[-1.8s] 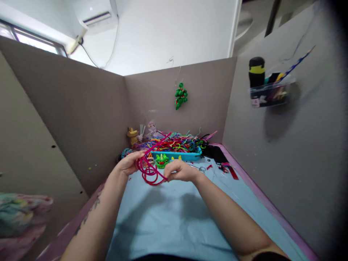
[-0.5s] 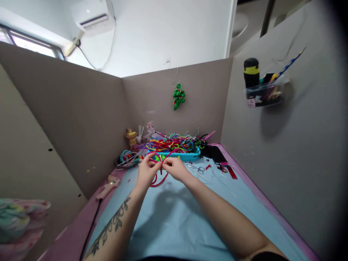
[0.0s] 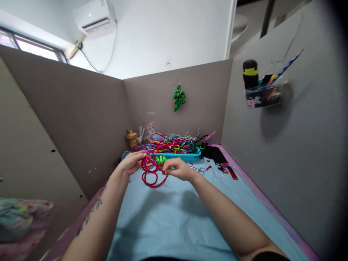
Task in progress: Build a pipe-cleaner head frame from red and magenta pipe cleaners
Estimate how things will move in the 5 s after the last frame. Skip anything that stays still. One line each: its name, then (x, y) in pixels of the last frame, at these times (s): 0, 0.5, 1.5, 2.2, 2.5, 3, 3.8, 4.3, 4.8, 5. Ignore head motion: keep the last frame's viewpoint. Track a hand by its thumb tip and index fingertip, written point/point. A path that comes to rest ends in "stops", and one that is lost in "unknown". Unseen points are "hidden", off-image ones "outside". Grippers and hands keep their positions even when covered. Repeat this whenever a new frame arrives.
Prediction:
red and magenta pipe-cleaner frame: (153, 169) (151, 169) (162, 165) (155, 168) (154, 168) (156, 170) (152, 170) (152, 168) (156, 171) (155, 168)
left hand: (148, 155)/(149, 152) (145, 156)/(145, 150) (165, 158)/(159, 151) (151, 153)/(152, 149) (151, 153)/(151, 148) (160, 158)/(158, 149) (154, 155)/(153, 150) (148, 153)/(148, 147) (158, 161)/(157, 152) (153, 158)/(151, 149)
right hand: (163, 173)/(165, 175) (169, 171)/(166, 168) (166, 161)/(166, 168) (166, 169)/(166, 173) (167, 172)/(165, 172) (162, 165)/(162, 169) (160, 176)/(160, 179) (162, 176)/(157, 174) (163, 165)/(162, 170) (170, 160)/(168, 160)

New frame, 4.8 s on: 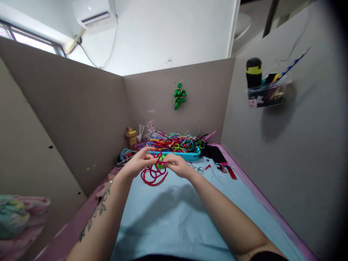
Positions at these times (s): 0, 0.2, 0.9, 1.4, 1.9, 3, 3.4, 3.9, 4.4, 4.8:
red and magenta pipe-cleaner frame: (155, 169) (155, 166) (163, 168) (159, 176) (159, 179) (167, 167) (162, 173) (156, 172) (162, 174) (160, 177)
left hand: (158, 159)/(156, 150) (152, 156)/(151, 147) (170, 176)/(162, 163) (173, 192)/(169, 171) (168, 181)/(169, 171) (163, 174)/(164, 170) (166, 174)/(164, 179) (153, 169)/(151, 174) (167, 177)/(163, 183) (161, 177)/(156, 182)
right hand: (163, 164)/(161, 168) (170, 158)/(168, 159) (171, 169)/(172, 171) (169, 182)/(163, 182) (168, 186)/(162, 185) (173, 170)/(174, 175) (170, 175)/(169, 179) (178, 169)/(176, 171) (171, 176)/(167, 179) (181, 169)/(177, 172)

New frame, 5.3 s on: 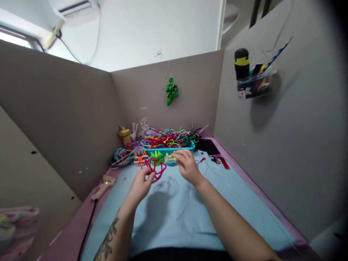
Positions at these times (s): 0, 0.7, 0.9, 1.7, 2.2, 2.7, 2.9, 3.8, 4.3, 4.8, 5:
red and magenta pipe-cleaner frame: (155, 170) (162, 175) (160, 172) (154, 174) (161, 174) (160, 174) (157, 173) (153, 176) (163, 173) (161, 171) (158, 170)
left hand: (156, 173)/(154, 179) (163, 172)/(157, 165) (163, 172)/(157, 165) (153, 173)/(147, 164) (159, 177)/(160, 162) (163, 173)/(154, 161) (160, 173)/(149, 157) (154, 174)/(146, 161) (159, 171)/(157, 154) (162, 173)/(157, 161) (157, 173)/(152, 161)
right hand: (178, 163)/(169, 156) (165, 172)/(162, 173) (165, 174)/(163, 176) (176, 164)/(173, 166) (165, 174)/(162, 173) (165, 174)/(163, 176) (168, 170)/(168, 173) (176, 164)/(173, 163) (164, 172)/(163, 173) (164, 175)/(165, 178) (169, 171)/(170, 174)

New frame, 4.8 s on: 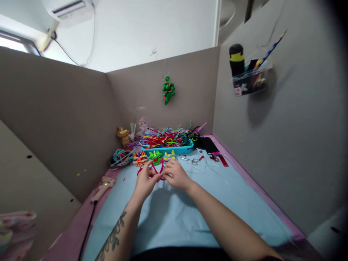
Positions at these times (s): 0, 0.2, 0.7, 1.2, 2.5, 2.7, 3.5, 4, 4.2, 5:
red and magenta pipe-cleaner frame: (159, 171) (157, 171) (150, 171) (156, 171) (154, 173) (160, 172) (159, 177) (154, 176) (153, 176) (151, 174)
left hand: (160, 174)/(155, 161) (155, 173)/(150, 161) (148, 173)/(141, 161) (153, 169)/(148, 155) (151, 172)/(144, 160) (157, 177)/(153, 160) (156, 172)/(148, 160) (152, 170)/(143, 160) (150, 170)/(142, 161) (146, 166)/(138, 160)
right hand: (162, 175)/(163, 178) (168, 171)/(168, 174) (177, 161)/(175, 163) (163, 170)/(161, 173) (173, 163)/(169, 155) (170, 168)/(161, 163) (163, 171)/(162, 174) (171, 165)/(170, 169) (172, 165)/(171, 168) (163, 174)/(160, 175)

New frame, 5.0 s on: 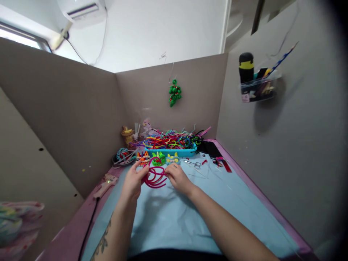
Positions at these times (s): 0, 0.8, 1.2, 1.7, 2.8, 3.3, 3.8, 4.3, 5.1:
red and magenta pipe-cleaner frame: (154, 174) (161, 175) (161, 177) (161, 176) (160, 178) (161, 177) (163, 174) (161, 167) (165, 168)
left hand: (151, 166)/(142, 160) (157, 172)/(153, 157) (157, 173)/(157, 164) (159, 176)/(163, 174) (162, 178)/(161, 166) (163, 181)/(163, 167) (161, 176)/(159, 165) (147, 177)/(148, 175) (147, 180)/(146, 176)
right hand: (166, 174)/(164, 176) (165, 172)/(164, 176) (165, 171)/(164, 174) (166, 169)/(167, 172) (165, 175)/(163, 170) (164, 174)/(166, 172) (168, 170)/(169, 168) (173, 169)/(175, 155) (179, 162)/(181, 156)

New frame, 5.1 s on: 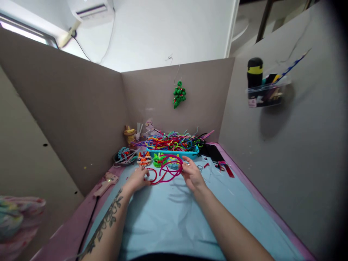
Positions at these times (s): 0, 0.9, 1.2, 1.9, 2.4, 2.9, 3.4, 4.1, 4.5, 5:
red and magenta pipe-cleaner frame: (167, 169) (166, 170) (165, 171) (159, 164) (167, 176) (168, 178) stops
left hand: (148, 181)/(148, 176) (158, 170)/(157, 168) (159, 174)/(157, 169) (152, 155)/(151, 153) (168, 170)/(168, 167) (169, 173)/(168, 169) (167, 177)/(166, 172) (170, 177)/(168, 176) (170, 176)/(166, 173) (169, 176)/(165, 174)
right hand: (182, 164)/(184, 157) (180, 166)/(182, 160) (178, 167)/(180, 160) (179, 166)/(181, 160) (171, 173)/(171, 173) (174, 175)/(171, 170) (173, 178)/(165, 176) (175, 174)/(169, 175) stops

